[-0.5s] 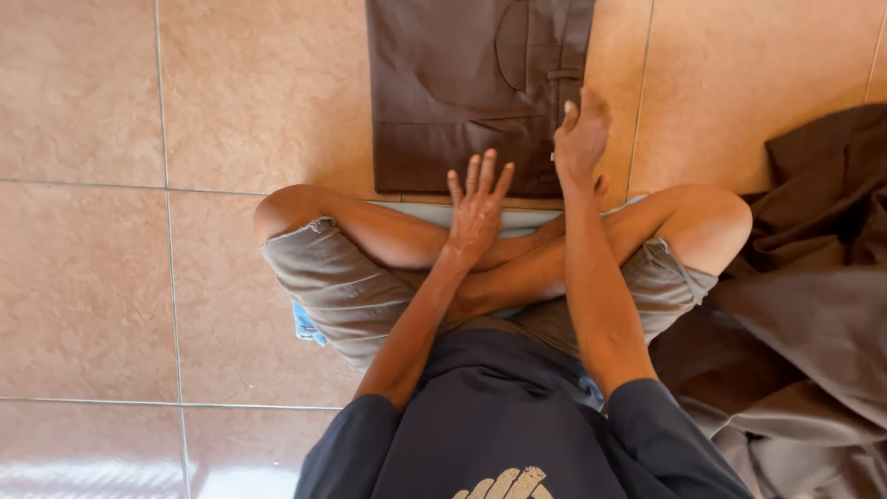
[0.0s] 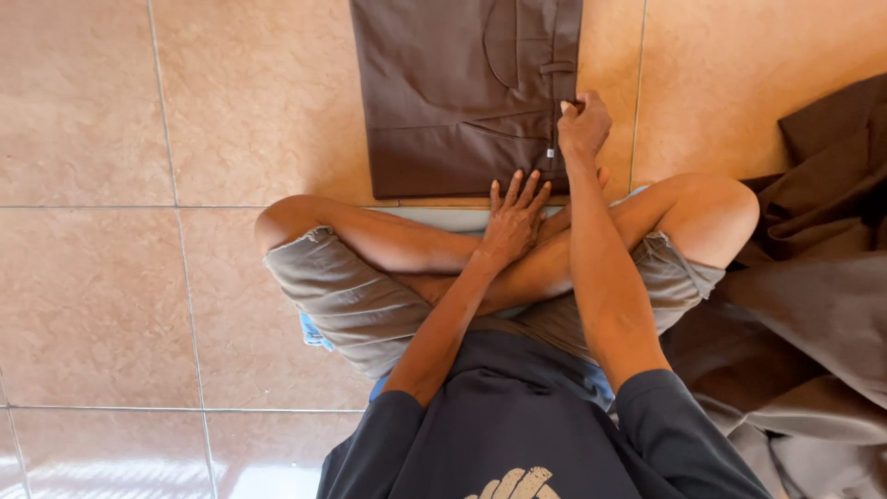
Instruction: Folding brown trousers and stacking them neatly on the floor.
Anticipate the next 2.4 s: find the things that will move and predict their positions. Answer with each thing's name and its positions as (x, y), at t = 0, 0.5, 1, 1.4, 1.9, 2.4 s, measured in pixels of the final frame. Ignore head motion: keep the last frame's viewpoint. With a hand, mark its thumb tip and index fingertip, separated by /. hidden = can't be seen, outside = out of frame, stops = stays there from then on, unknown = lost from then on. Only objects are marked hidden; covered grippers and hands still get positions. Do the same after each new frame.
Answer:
folded brown trousers: (468, 91) (468, 91) (468, 91) (454, 92) (438, 93) (103, 229)
left hand: (542, 215)/(549, 185) (414, 135)/(391, 104) (365, 112)/(331, 104) (367, 104)/(350, 108) (329, 114)/(318, 107) (21, 351)/(24, 350)
right hand: (566, 105)/(577, 101) (554, 107)/(576, 87) (539, 109)/(568, 98) (539, 97)/(564, 98) (532, 71)/(538, 56) (184, 107)/(167, 96)

